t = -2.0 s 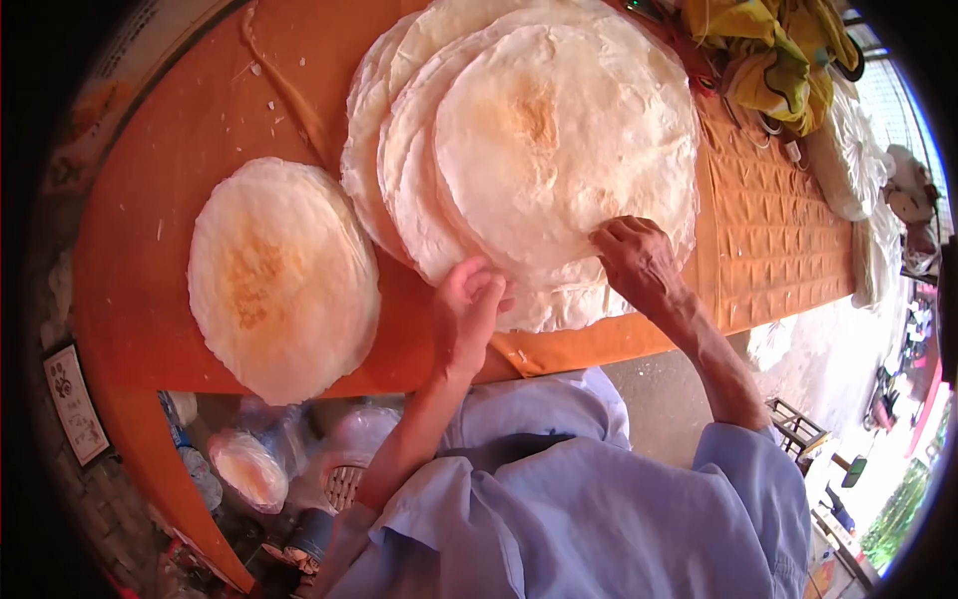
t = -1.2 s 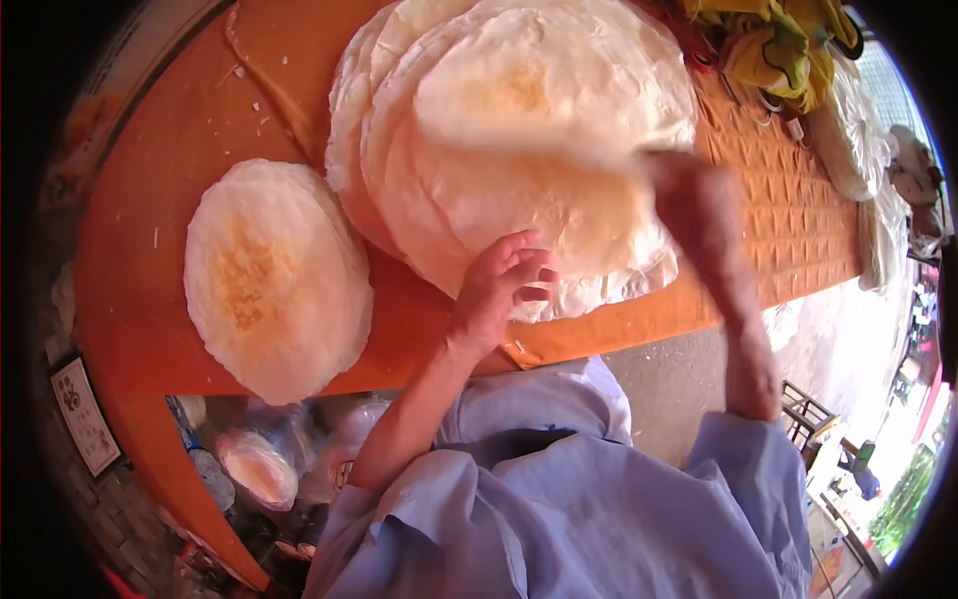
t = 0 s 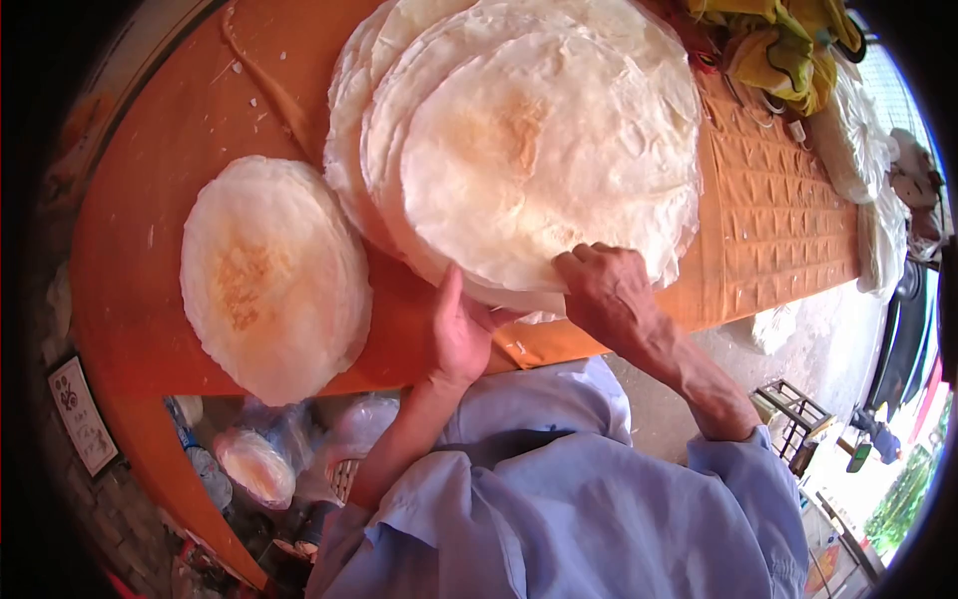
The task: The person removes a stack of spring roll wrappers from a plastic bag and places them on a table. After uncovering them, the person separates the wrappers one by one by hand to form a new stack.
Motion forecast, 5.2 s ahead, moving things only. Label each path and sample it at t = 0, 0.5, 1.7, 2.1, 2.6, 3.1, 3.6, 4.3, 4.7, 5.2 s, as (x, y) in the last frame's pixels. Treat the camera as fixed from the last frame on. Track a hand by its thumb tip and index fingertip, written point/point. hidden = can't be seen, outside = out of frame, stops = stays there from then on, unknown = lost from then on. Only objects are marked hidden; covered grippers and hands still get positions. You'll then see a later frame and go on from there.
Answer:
bunch of round spring roll wrappers: (542, 157) (526, 129) (513, 175) (613, 100) (525, 115) (508, 126) (585, 72) (493, 111) (494, 125) (497, 137)
left hand: (451, 265)/(487, 242) (453, 277)/(469, 260) (453, 292)/(476, 294) (480, 271)/(497, 248) (440, 290)/(441, 280) (454, 279)/(448, 276) (442, 280)/(433, 274) (405, 253)/(397, 243) (394, 232)/(403, 216) (394, 218)/(425, 176)
right hand: (581, 277)/(582, 272) (632, 219)/(617, 206) (504, 313)/(511, 272) (677, 129)/(711, 147) (605, 205)/(590, 200) (554, 234)/(551, 233) (657, 117)/(652, 100) (548, 209)/(549, 213) (526, 223)/(531, 230) (470, 266)/(483, 215)

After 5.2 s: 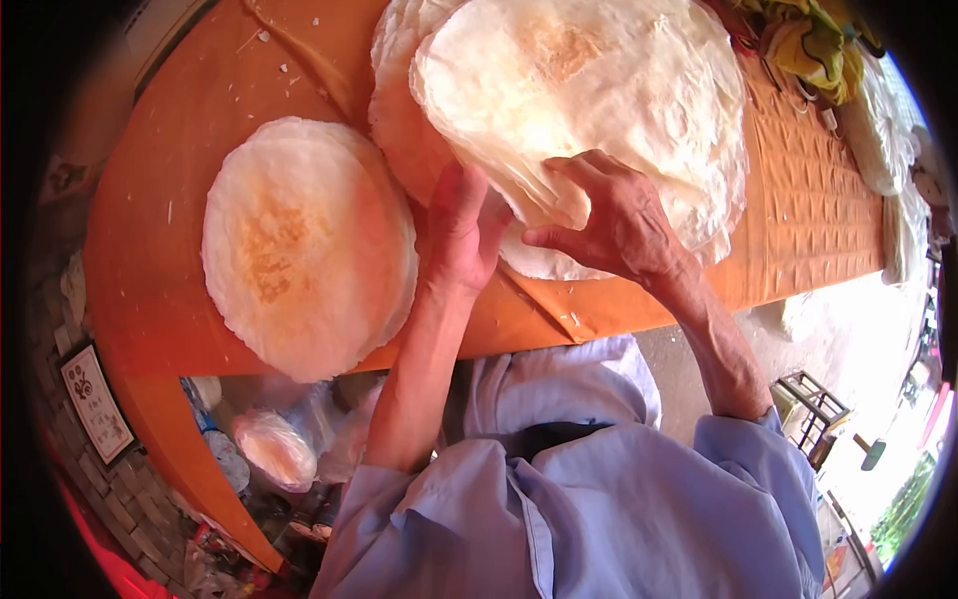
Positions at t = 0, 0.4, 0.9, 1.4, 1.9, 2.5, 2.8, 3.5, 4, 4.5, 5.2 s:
bunch of round spring roll wrappers: (576, 93) (574, 92) (577, 92) (581, 79) (577, 81) (575, 92) (587, 81) (627, 40) (559, 132) (527, 127) (558, 149)
left hand: (469, 166)/(492, 130) (489, 170)/(499, 141) (477, 161)/(481, 124) (464, 144)/(498, 123) (462, 146)/(473, 122) (488, 184)/(488, 154) (547, 209)/(550, 199) (474, 231)/(484, 204) (458, 242)/(499, 224) (436, 193)/(473, 163) (445, 214)/(429, 186)
right hand: (543, 226)/(557, 172) (554, 220)/(557, 178) (530, 216)/(550, 159) (557, 185)/(560, 154) (563, 182)/(571, 182) (511, 210)/(535, 161) (618, 186)/(633, 172) (696, 158)/(681, 140) (526, 298)/(523, 245) (622, 144)/(615, 123) (695, 122)/(702, 100)

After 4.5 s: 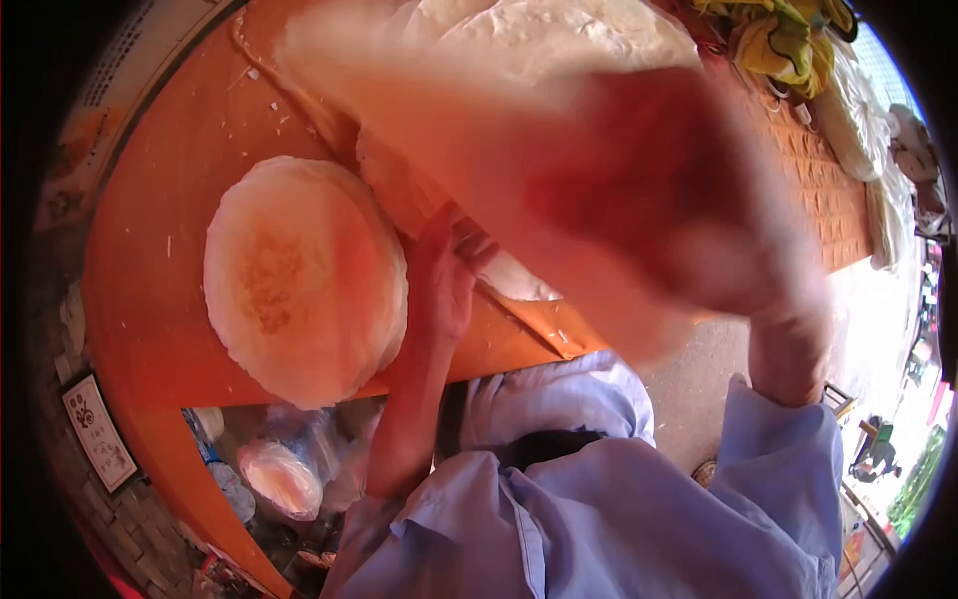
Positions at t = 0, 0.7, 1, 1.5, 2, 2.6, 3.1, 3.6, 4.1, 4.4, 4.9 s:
bunch of round spring roll wrappers: (494, 165) (534, 176) (409, 199) (302, 282) stops
bunch of round spring roll wrappers: hidden hidden hidden (548, 121) (548, 121) (548, 121) (548, 121) (554, 119) (538, 90) (553, 117) outside
left hand: (421, 226)/(453, 197) (431, 245)/(415, 219) (287, 282)/(279, 258) (250, 376)/(242, 369) (288, 239)/(262, 209) (291, 237)/(266, 205) (451, 280)/(447, 257) (507, 255)/(509, 241) (502, 230)/(526, 212) (503, 227)/(529, 207) (526, 240)/(527, 230)
right hand: (572, 176)/(566, 156) (662, 136)/(668, 114) (545, 1)/outside (343, 240)/(345, 197) (316, 323)/(299, 276) (548, 266)/(548, 208) (581, 256)/(584, 205) (615, 222)/(605, 194) (646, 172)/(633, 161) (601, 238)/(591, 202) (741, 39)/(723, 7)

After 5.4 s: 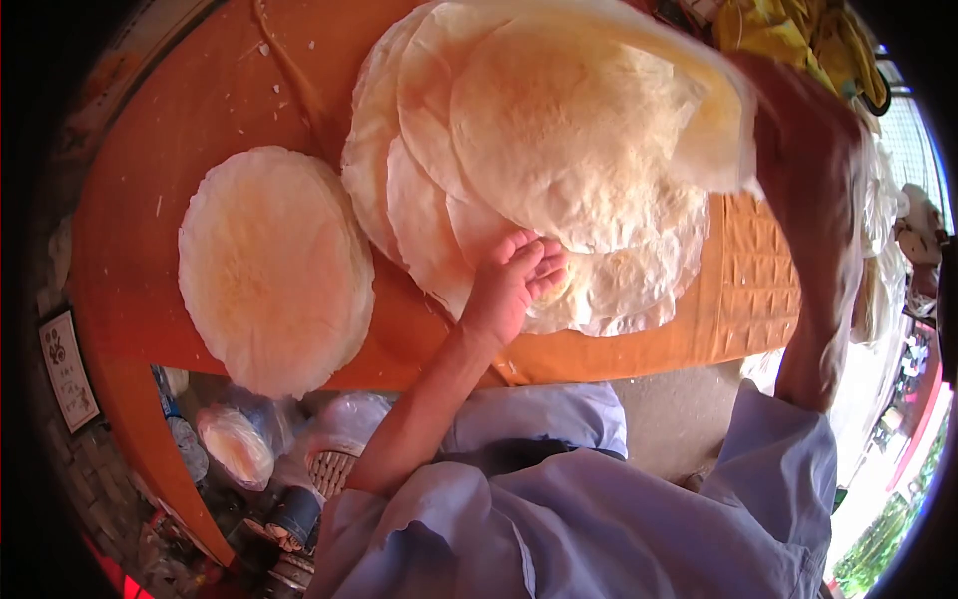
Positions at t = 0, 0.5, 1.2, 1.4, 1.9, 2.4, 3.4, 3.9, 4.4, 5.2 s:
bunch of round spring roll wrappers: (674, 52) (598, 110) (589, 89) (606, 104) (648, 28) (560, 145) (529, 175) (608, 64) (573, 165) (580, 153)
left hand: (536, 242)/(541, 240) (553, 226)/(562, 238) (521, 213)/(544, 209) (469, 208)/(511, 197) (445, 206)/(478, 187) (493, 240)/(496, 221) (475, 307)/(494, 285) (484, 308)/(489, 288) (519, 307)/(534, 299) (508, 315)/(524, 304)
right hand: (734, 101)/(711, 81) (650, 202)/(636, 188) (697, 166)/(674, 141) (687, 206)/(662, 179) (822, 83)/(824, 81) (692, 166)/(701, 173) (559, 300)/(556, 275) (747, 191)/(740, 147) (628, 288)/(618, 265) (689, 258)/(671, 232)

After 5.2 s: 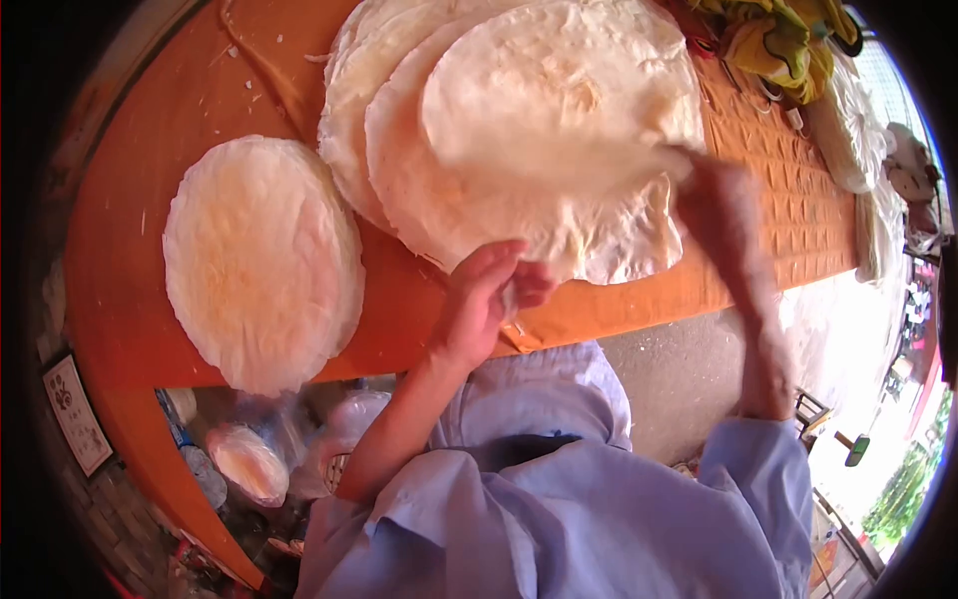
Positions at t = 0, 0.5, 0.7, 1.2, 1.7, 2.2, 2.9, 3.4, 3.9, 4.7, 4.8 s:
bunch of round spring roll wrappers: (561, 97) (540, 124) (543, 138) (508, 141) (518, 146) (517, 143) (558, 41) (634, 33) (702, 131) (601, 95) (550, 151)
left hand: (508, 259)/(524, 248) (461, 276)/(465, 269) (473, 275)/(487, 273) (467, 276)/(495, 266) (482, 256)/(489, 236) (452, 247)/(466, 235) (452, 226)/(456, 210) (495, 185)/(486, 182) (489, 185)/(504, 179) (431, 249)/(456, 227) (431, 256)/(460, 236)
right hand: (691, 176)/(667, 150) (594, 227)/(585, 218) (600, 245)/(588, 224) (499, 262)/(501, 251) (527, 308)/(522, 242) (550, 281)/(540, 214) (672, 21)/(672, 18) (757, 45)/(729, 17) (836, 120)/(808, 103) (655, 191)/(651, 183) (579, 245)/(566, 236)

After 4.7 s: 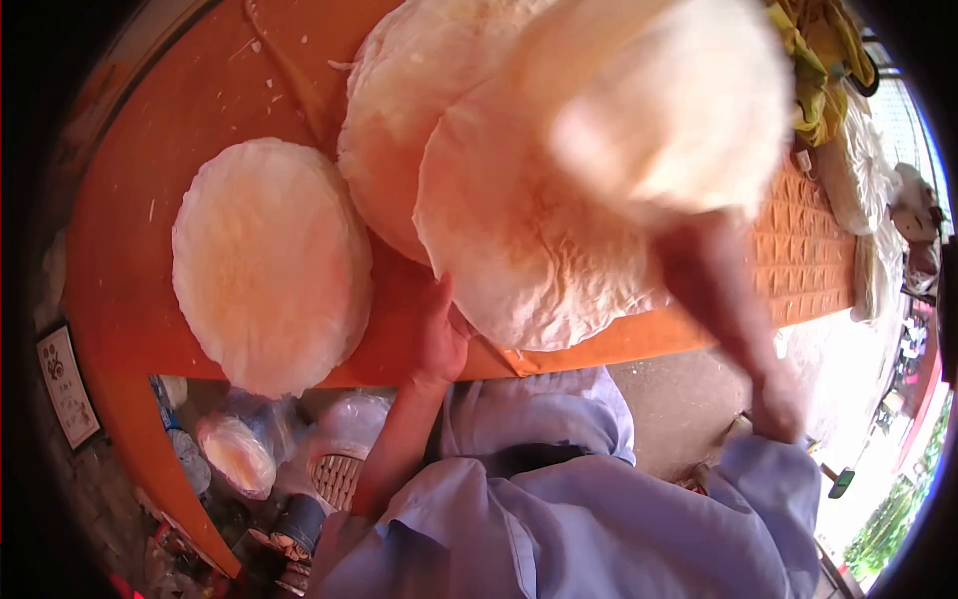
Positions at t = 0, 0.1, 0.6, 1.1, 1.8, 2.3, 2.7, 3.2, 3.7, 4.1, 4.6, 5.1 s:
bunch of round spring roll wrappers: (621, 142) (565, 190) (542, 211) (446, 246) (537, 181) (530, 180) (548, 184) (545, 196) (589, 236) (285, 208) (252, 281) (255, 275)
left hand: (443, 276)/(467, 254) (442, 283)/(471, 263) (431, 299)/(478, 279) (416, 271)/(452, 242) (428, 238)/(415, 214) (448, 281)/(443, 234) (434, 263)/(441, 224) (480, 259)/(436, 208) (420, 260)/(448, 232) (216, 300)/(221, 262) (217, 382)/(218, 372) (204, 381)/(216, 354)
right hand: (663, 242)/(659, 234) (585, 284)/(573, 275) (495, 347)/(500, 277) (512, 369)/(504, 287) (647, 173)/(653, 177) (547, 309)/(549, 241) (553, 313)/(550, 274) (677, 322)/(597, 304) (713, 298)/(744, 247) (429, 12)/outside (308, 230)/(336, 167) (269, 191)/(308, 153)

